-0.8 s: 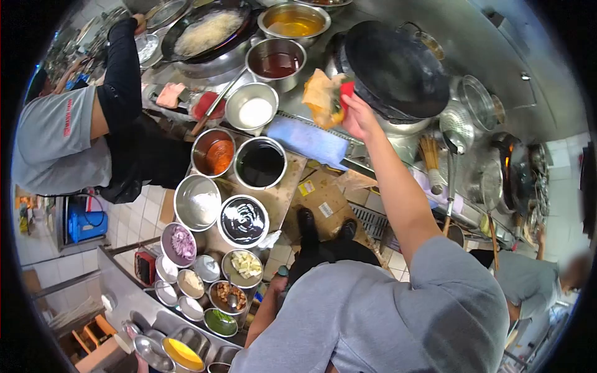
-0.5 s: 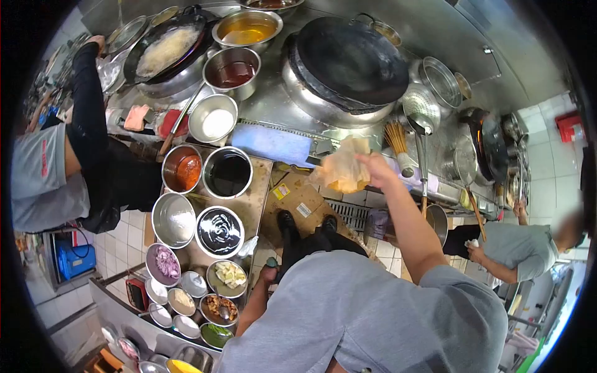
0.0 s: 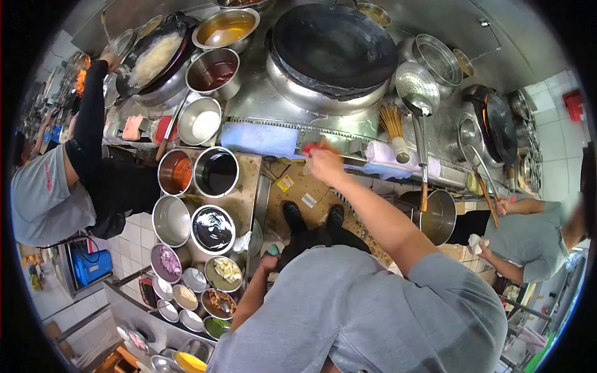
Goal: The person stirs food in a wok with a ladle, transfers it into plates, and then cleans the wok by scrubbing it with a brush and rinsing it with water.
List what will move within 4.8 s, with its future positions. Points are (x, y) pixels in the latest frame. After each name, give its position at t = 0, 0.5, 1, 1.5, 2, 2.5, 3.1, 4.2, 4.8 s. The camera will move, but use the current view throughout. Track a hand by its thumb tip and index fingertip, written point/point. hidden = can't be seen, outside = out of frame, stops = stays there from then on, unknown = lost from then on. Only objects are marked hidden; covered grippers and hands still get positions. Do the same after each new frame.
red and yellow cleaning cloth: (315, 147) (308, 217) (319, 144) (347, 185) (348, 124) (297, 144) (304, 107) (343, 181) (376, 116)
teal cloth: (272, 251) (279, 260) (278, 259) (272, 252) (265, 238) (267, 253) (267, 246) (259, 250) (259, 252)
left hand: (278, 255)/(277, 256) (291, 258)/(288, 260) (290, 259)/(285, 258) (283, 252)/(282, 255) (278, 242)/(270, 243) (277, 257)/(273, 255) (277, 248)/(271, 250) (270, 250)/(265, 255) (270, 252)/(264, 254)
right hand: (312, 162)/(311, 152) (301, 209)/(300, 206) (325, 160)/(316, 143) (350, 190)/(353, 186) (347, 128)/(350, 121) (299, 166)/(293, 159) (299, 119)/(299, 114) (348, 169)/(349, 157) (374, 104)/(376, 103)

